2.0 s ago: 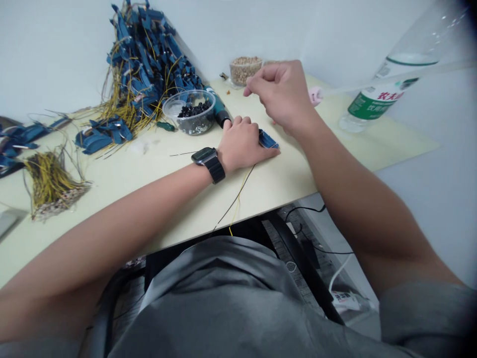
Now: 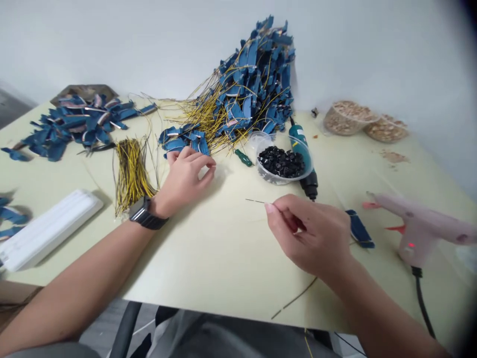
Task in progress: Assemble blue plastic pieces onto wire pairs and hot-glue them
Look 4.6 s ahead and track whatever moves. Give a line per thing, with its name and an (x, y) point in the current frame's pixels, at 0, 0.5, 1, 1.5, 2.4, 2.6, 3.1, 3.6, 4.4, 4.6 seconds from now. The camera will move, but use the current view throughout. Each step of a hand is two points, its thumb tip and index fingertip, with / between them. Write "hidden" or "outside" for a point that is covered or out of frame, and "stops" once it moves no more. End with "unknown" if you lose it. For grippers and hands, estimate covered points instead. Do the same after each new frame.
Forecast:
blue plastic piece: hidden hidden hidden (204, 159) (209, 168) (228, 190) (233, 203) stops
left hand: (212, 167)/(215, 172) (215, 167)/(222, 169) (214, 167)/(222, 169) (197, 156)/(207, 154) (200, 165)/(207, 159) (221, 188)/(227, 182) (225, 188)/(226, 183) stops
right hand: (273, 204)/(282, 226) (275, 196)/(281, 212) (262, 193)/(283, 208) (260, 195)/(276, 208) (254, 192)/(269, 207) (257, 189)/(270, 206) stops

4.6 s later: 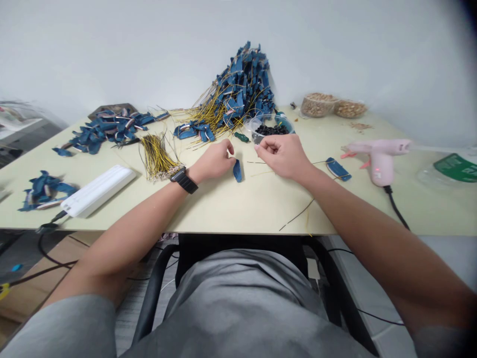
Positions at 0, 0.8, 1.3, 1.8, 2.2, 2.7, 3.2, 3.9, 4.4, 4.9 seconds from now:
left hand: (229, 161)/(231, 155) (232, 160)/(231, 155) (232, 160)/(232, 155) (232, 160)/(231, 159) (232, 163)/(223, 165) (232, 165)/(225, 167) (232, 164)/(223, 165) (240, 150)/(224, 156) (218, 164)/(211, 164) unknown
right hand: (256, 149)/(266, 158) (255, 150)/(266, 158) (255, 150)/(265, 159) (255, 150)/(264, 160) (250, 165)/(265, 171) (248, 170)/(262, 175) (248, 170)/(262, 174) (246, 158)/(264, 162) (241, 155)/(269, 166) (231, 165)/(246, 172)

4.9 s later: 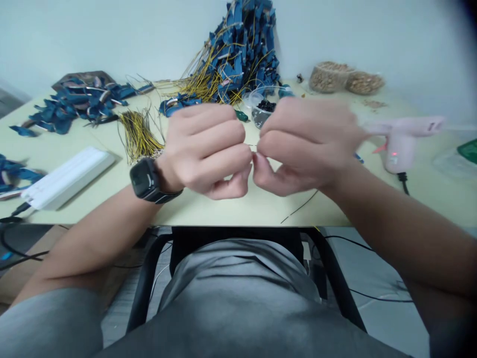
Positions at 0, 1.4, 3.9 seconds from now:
right hand: (227, 148)/(244, 156) (242, 157)/(253, 160) (244, 139)/(256, 149)

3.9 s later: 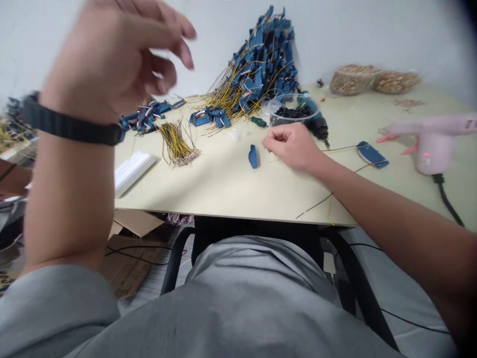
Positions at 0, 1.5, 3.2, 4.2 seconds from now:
right hand: (262, 142)/(274, 151) (258, 140)/(260, 144) (249, 145)/(260, 152) (251, 146)/(259, 153)

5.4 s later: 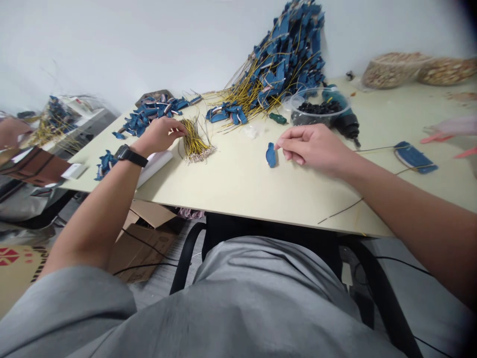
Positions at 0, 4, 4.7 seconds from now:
right hand: (274, 145)/(277, 152) (167, 119)/(171, 123) (204, 100)/(207, 105)

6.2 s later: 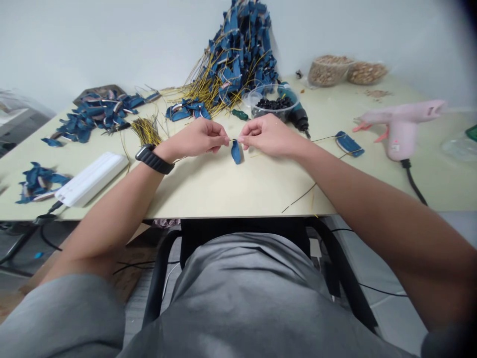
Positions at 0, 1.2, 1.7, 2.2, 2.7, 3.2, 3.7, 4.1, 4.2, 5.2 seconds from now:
left hand: (227, 145)/(226, 150) (246, 169)/(238, 143) (245, 170)/(235, 144) (246, 170)/(235, 147) stops

